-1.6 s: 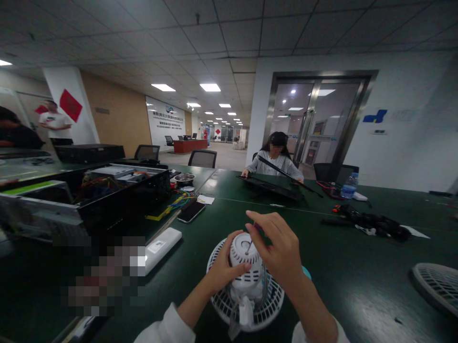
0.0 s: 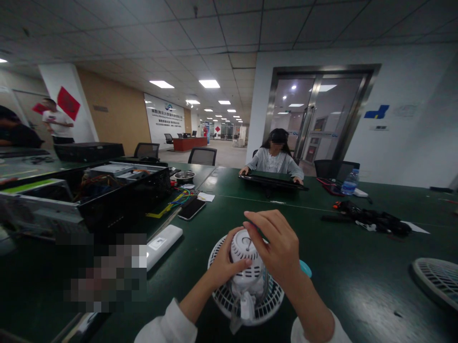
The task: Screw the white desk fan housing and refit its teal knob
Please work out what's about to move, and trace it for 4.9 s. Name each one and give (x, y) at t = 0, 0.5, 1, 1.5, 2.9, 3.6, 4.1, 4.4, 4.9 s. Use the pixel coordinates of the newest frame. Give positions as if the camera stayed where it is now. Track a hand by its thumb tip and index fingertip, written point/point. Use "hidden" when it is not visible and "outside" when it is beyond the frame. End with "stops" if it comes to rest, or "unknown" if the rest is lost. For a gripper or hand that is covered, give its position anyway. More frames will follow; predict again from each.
purple-handled screwdriver: (253, 234) (253, 234) (254, 229) (254, 228) (254, 229) (253, 230) (250, 229) (251, 225) (253, 228)
right hand: (248, 223)/(242, 214) (250, 222)/(245, 208) (253, 222)/(245, 206) (256, 223)/(246, 201) (248, 224)/(243, 209) (247, 224)/(243, 211) (246, 225)/(240, 212) (252, 223)/(245, 209) (251, 223)/(245, 213)

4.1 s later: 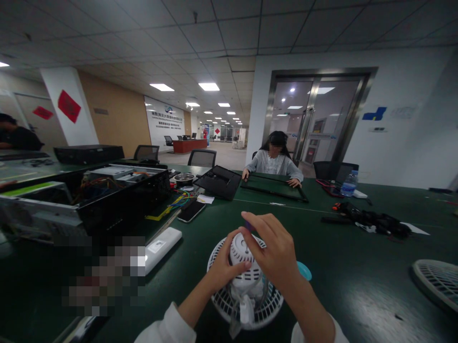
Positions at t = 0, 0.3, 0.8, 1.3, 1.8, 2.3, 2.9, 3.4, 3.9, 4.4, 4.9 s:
purple-handled screwdriver: (248, 232) (249, 227) (252, 231) (250, 231) (252, 231) (253, 231) (253, 229) (253, 228) (252, 227) (257, 227) (257, 230)
right hand: (245, 228)/(239, 215) (251, 226)/(243, 211) (250, 225)/(244, 216) (248, 227)/(241, 213) (248, 226)/(242, 215) (246, 224)/(243, 213) (253, 223)/(246, 204) (256, 224)/(247, 203) (254, 223)/(243, 206) (253, 222)/(250, 208) (249, 223)/(247, 214)

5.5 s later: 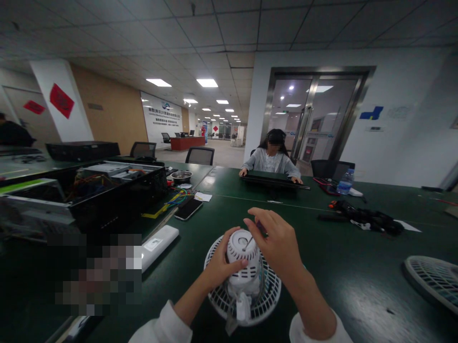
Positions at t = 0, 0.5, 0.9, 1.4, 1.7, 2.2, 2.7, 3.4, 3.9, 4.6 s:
purple-handled screwdriver: (255, 231) (252, 225) (255, 226) (257, 224) (259, 222) (259, 223) (259, 223) (260, 222) (261, 221) (292, 218)
right hand: (248, 220)/(246, 213) (246, 221)/(247, 205) (250, 219)/(251, 212) (253, 218)/(254, 209) (254, 216)/(257, 208) (255, 218)/(256, 208) (254, 219)/(254, 208) (255, 219)/(256, 207) (257, 217)/(257, 207) (286, 214)/(288, 202)

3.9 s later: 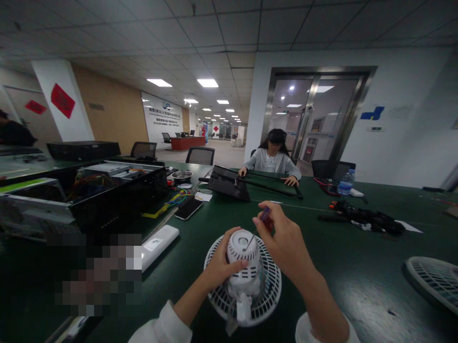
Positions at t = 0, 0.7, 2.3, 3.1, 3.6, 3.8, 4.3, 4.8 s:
purple-handled screwdriver: (261, 221) (292, 218) hidden (310, 260) stops
teal fan knob: hidden (298, 268) (297, 260) (239, 237) (240, 241) stops
right hand: (258, 217)/(258, 207) (287, 215)/(289, 202) (287, 249)/(290, 245) (243, 234)/(232, 236) (244, 238)/(235, 240) stops

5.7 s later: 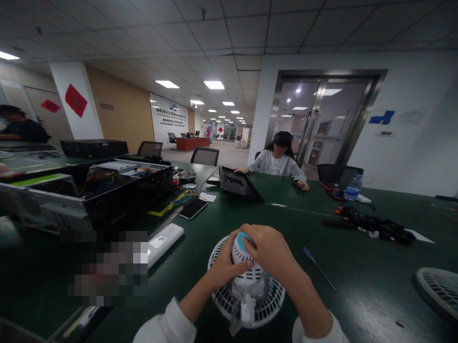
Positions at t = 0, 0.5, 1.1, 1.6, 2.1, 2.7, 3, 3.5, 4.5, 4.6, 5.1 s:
right hand: (246, 238)/(243, 237) (256, 236)/(242, 234) (251, 243)/(244, 240) (250, 243)/(244, 240) (246, 238)/(244, 235) (247, 233)/(245, 229) (245, 230)/(244, 227) (254, 244)/(239, 241) (246, 242)/(242, 239) (245, 239)/(243, 238) (245, 235)/(244, 234)

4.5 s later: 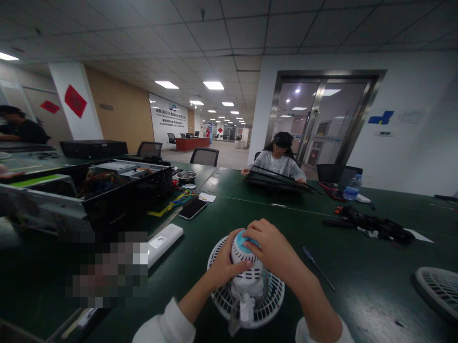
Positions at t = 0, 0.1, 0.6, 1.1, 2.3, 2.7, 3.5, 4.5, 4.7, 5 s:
right hand: (245, 241)/(241, 239) (245, 239)/(242, 238) (245, 235)/(244, 233) (245, 232)/(244, 232) (247, 246)/(240, 242) (244, 236)/(244, 236) (250, 238)/(235, 238) (244, 235)/(240, 234) (245, 233)/(245, 232) (247, 231)/(245, 233)

